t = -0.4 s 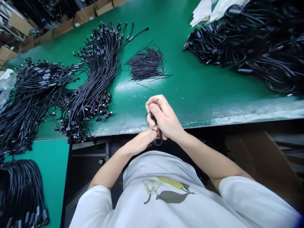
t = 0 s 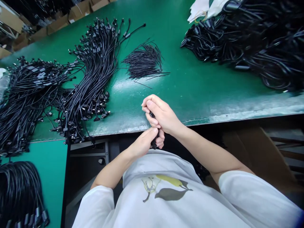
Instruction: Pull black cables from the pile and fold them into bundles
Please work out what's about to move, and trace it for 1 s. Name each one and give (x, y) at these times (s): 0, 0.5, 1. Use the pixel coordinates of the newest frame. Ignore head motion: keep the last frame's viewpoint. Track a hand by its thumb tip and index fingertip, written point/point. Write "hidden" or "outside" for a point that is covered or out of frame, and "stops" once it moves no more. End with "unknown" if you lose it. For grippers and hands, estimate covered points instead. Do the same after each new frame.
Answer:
left hand: (160, 126)/(162, 137) (157, 122)/(160, 130) (147, 129)/(147, 129)
right hand: (146, 101)/(144, 106) (154, 93)/(153, 103) (153, 133)/(157, 132)

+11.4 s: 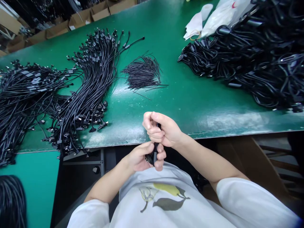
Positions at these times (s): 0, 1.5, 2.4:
black cable: (155, 144) (136, 129) (147, 118)
thin black twist tie: hidden (158, 86) (140, 121)
left hand: (155, 144)/(160, 151) (136, 133)/(138, 138) (145, 124)/(149, 126)
right hand: (151, 113)/(150, 126) (162, 85)/(165, 88) (150, 129)/(149, 133)

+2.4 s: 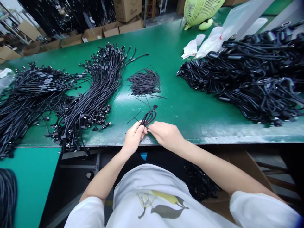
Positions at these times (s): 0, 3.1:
black cable: (147, 120) (137, 135)
left hand: (145, 125)/(148, 128) (141, 127)/(148, 135)
right hand: (149, 130)/(148, 135) (150, 138)/(151, 141)

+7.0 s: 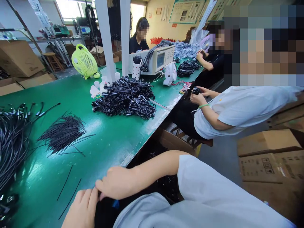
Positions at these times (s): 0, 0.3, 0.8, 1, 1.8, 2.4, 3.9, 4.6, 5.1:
black cable: (99, 193) (88, 184) (83, 184) (80, 185) (87, 181) (126, 123) hidden hidden hidden
right hand: (96, 201)/(97, 185) (98, 184)/(103, 177) (89, 188)/(88, 174) (89, 187)/(82, 174) (87, 197)/(85, 168) (125, 124)/(126, 118) unknown

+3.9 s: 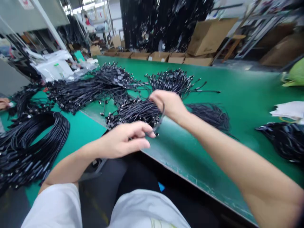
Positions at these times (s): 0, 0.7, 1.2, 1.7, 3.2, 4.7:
black cable: (161, 118) (166, 154) (151, 133) (199, 140) (235, 175) (227, 175)
left hand: (148, 136)/(149, 132) (157, 155)/(160, 153) (122, 128)/(131, 131) (178, 139)/(181, 134) (221, 164)/(211, 176) (239, 188)/(224, 192)

